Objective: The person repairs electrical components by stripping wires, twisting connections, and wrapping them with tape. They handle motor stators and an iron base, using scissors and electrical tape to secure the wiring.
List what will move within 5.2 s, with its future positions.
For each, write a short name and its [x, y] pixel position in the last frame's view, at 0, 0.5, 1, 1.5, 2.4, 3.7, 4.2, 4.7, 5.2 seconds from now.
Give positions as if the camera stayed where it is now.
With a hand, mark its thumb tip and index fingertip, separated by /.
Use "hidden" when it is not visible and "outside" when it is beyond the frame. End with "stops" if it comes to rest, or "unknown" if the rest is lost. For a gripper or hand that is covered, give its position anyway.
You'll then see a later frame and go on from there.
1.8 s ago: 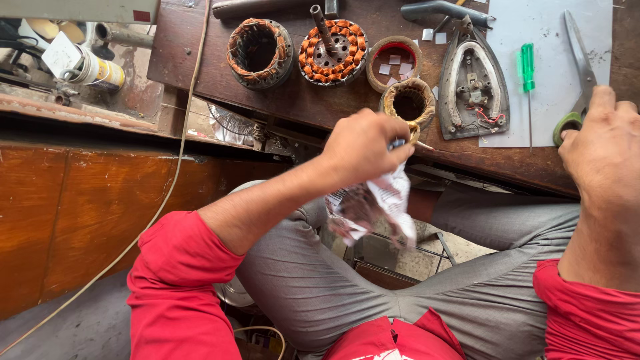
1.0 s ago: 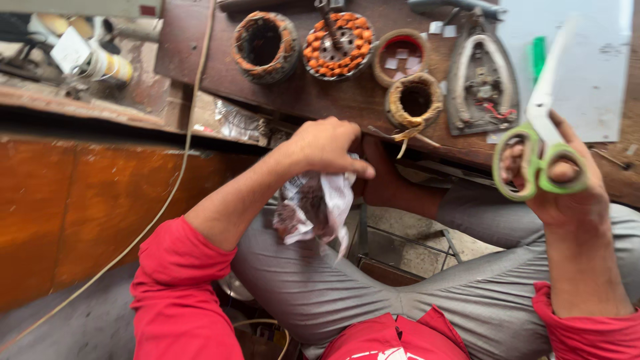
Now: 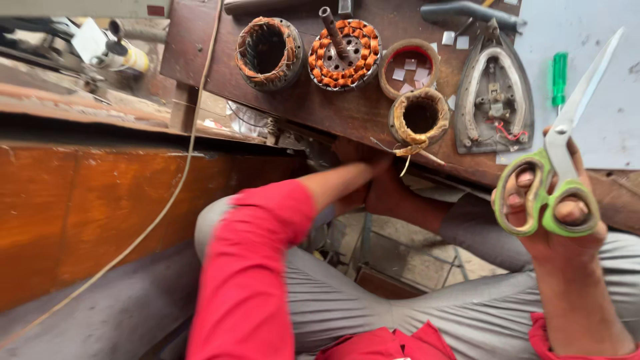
green-handled scissors: [558, 145] [551, 152] [468, 219] [460, 211] [425, 202] [628, 145] [583, 146] stops
small tan tape-wrapped stator: [419, 117] [419, 117] [418, 116] [420, 114] [422, 100] [419, 111] [419, 111] [410, 109] [412, 106]
left hand: [385, 149]/[377, 148] [415, 169]/[407, 146] [420, 167]/[411, 164] [420, 164]/[414, 158] [413, 120]/[416, 127] [369, 68]/[374, 71] [360, 83]/[359, 58] [372, 138]/[383, 119] [391, 169]/[384, 157]
right hand: [576, 213]/[552, 144] [535, 213]/[550, 139] [465, 271]/[448, 204] [456, 266]/[443, 205] [444, 254]/[404, 194] [628, 141]/[634, 145] [392, 163]/[383, 145] [380, 213]/[369, 205] [404, 179]/[406, 186]

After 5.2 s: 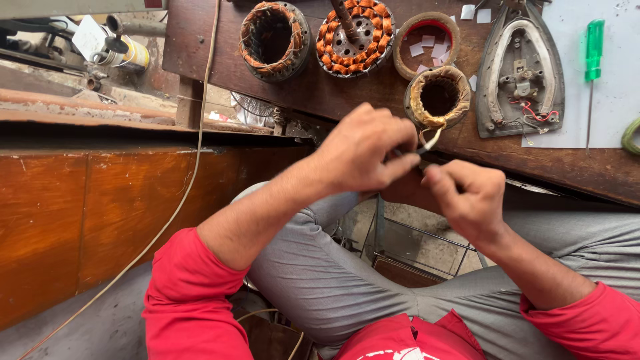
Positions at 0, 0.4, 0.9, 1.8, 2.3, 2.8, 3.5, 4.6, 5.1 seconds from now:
small tan tape-wrapped stator: [438, 97] [438, 97] [437, 99] [432, 97] [429, 100] [435, 101] [302, 49] [252, 48] [252, 48]
orange-coiled fan stator with shaft: [355, 37] [355, 37] [355, 37] [355, 37] [355, 37] [355, 37] [355, 37] [355, 37] [377, 46]
left hand: [412, 165]/[405, 151] [417, 143]/[407, 139] [409, 121]/[412, 100] [376, 115]/[419, 88] [391, 144]/[422, 115] [414, 136]/[436, 106] [329, 92]/[305, 67] [345, 47]/outside [365, 12]/[357, 8]
right hand: [426, 175]/[427, 181] [439, 159]/[432, 164] [464, 160]/[462, 157] [418, 165]/[414, 161] [440, 181]/[434, 183] [466, 166]/[459, 161] [474, 165]/[469, 159] [521, 89]/[546, 63] [486, 74]/[496, 55]

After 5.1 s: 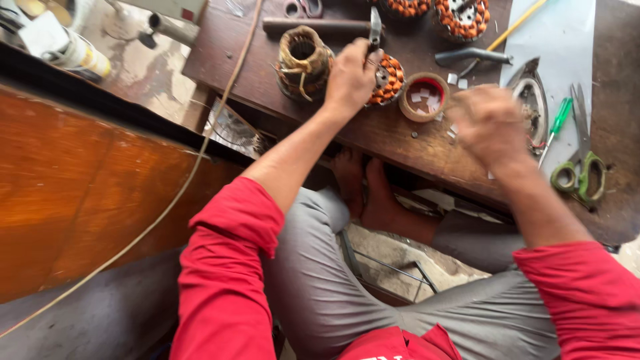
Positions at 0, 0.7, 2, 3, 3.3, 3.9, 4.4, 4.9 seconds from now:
orange-coiled fan stator with shaft: [380, 79] [453, 125] [430, 57] [400, 76] [400, 78] [402, 83] [404, 84] [428, 112]
brown tape roll with red core: [424, 97] [424, 97] [454, 101] [442, 95] [449, 100] [459, 116] [457, 104] [436, 143]
left hand: [377, 51]/[370, 48] [460, 96]/[459, 90] [405, 24]/[420, 24] [378, 32]/[387, 32] [383, 33]/[392, 33] [391, 38]/[398, 39] [395, 43]/[402, 42] [423, 82]/[440, 67]
right hand: [458, 112]/[464, 100] [485, 144]/[496, 126] [452, 128]/[448, 118] [439, 122]/[429, 116] [445, 126]/[442, 115] [466, 143]/[456, 133] [457, 139]/[448, 125] [443, 169]/[442, 154]

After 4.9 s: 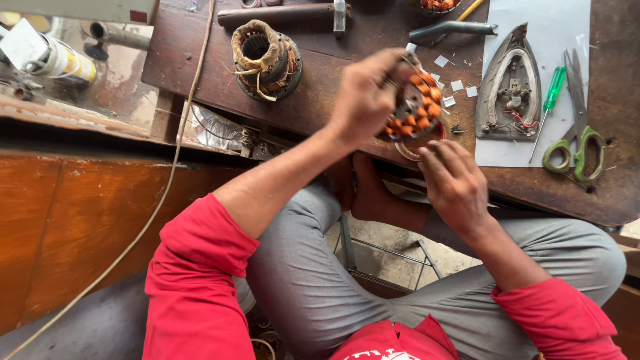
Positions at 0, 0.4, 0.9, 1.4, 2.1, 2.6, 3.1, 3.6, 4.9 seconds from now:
green-handled scissors: [578, 128] [578, 128] [578, 128] [578, 128] [578, 128] [578, 128] [570, 136] [443, 249] [578, 149]
orange-coiled fan stator with shaft: [410, 104] [435, 132] [434, 131] [432, 124] [430, 132] stops
left hand: [398, 75]/[415, 56] [441, 127]/[449, 106] [438, 158]/[423, 124] [414, 150]/[417, 144] [388, 149]/[394, 121] [419, 181]/[420, 183] [378, 197]/[384, 209] [365, 227]/[376, 231] [441, 181]/[444, 175]
right hand: [430, 165]/[427, 149] [459, 159]/[472, 141] [500, 125]/[502, 110] [468, 117]/[460, 100] [413, 215]/[399, 216] [409, 257]/[398, 247] [547, 175]/[576, 152] [476, 279]/[436, 247] [457, 184]/[458, 174]

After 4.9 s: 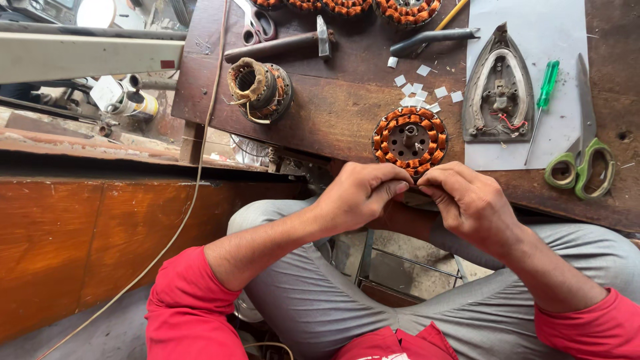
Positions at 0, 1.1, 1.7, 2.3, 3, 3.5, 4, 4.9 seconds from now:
orange-coiled fan stator with shaft: [410, 141] [410, 141] [410, 141] [410, 141] [410, 141] [431, 139] [423, 113] [423, 113]
left hand: [404, 187]/[410, 181] [403, 182]/[407, 173] [402, 194]/[416, 184] [338, 57]/[329, 40] [352, 107]/[349, 92] [421, 146]/[429, 112] [451, 121]/[461, 87] [293, 92]/[290, 70]
right hand: [426, 189]/[424, 180] [421, 186]/[423, 175] [424, 194]/[425, 187] [473, 142]/[480, 130] [421, 213]/[415, 202] outside [605, 250]/[610, 238] [446, 241]/[455, 244]

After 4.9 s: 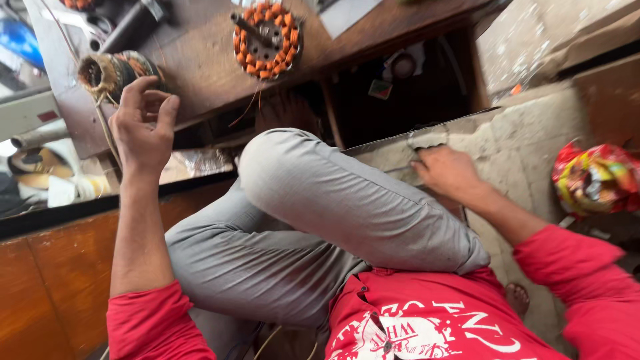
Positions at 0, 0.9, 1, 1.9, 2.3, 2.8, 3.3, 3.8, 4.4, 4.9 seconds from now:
thin white insulation strip: [418, 142] [431, 105] [394, 97] hidden hidden hidden hidden hidden hidden hidden
left hand: [174, 100]/[157, 82] [296, 157]/[302, 131] [395, 188]/[423, 146] [432, 103]/[429, 58] [315, 106]/[310, 63] [239, 55]/[229, 28] [355, 79]/[339, 31] [228, 94]/[190, 67] [205, 69]/[167, 34] [196, 72]/[153, 37]
right hand: [413, 166]/[425, 165] [467, 151]/[472, 154] [462, 183]/[460, 183] [472, 154]/[498, 108] [483, 66]/[510, 32] outside outside outside outside outside

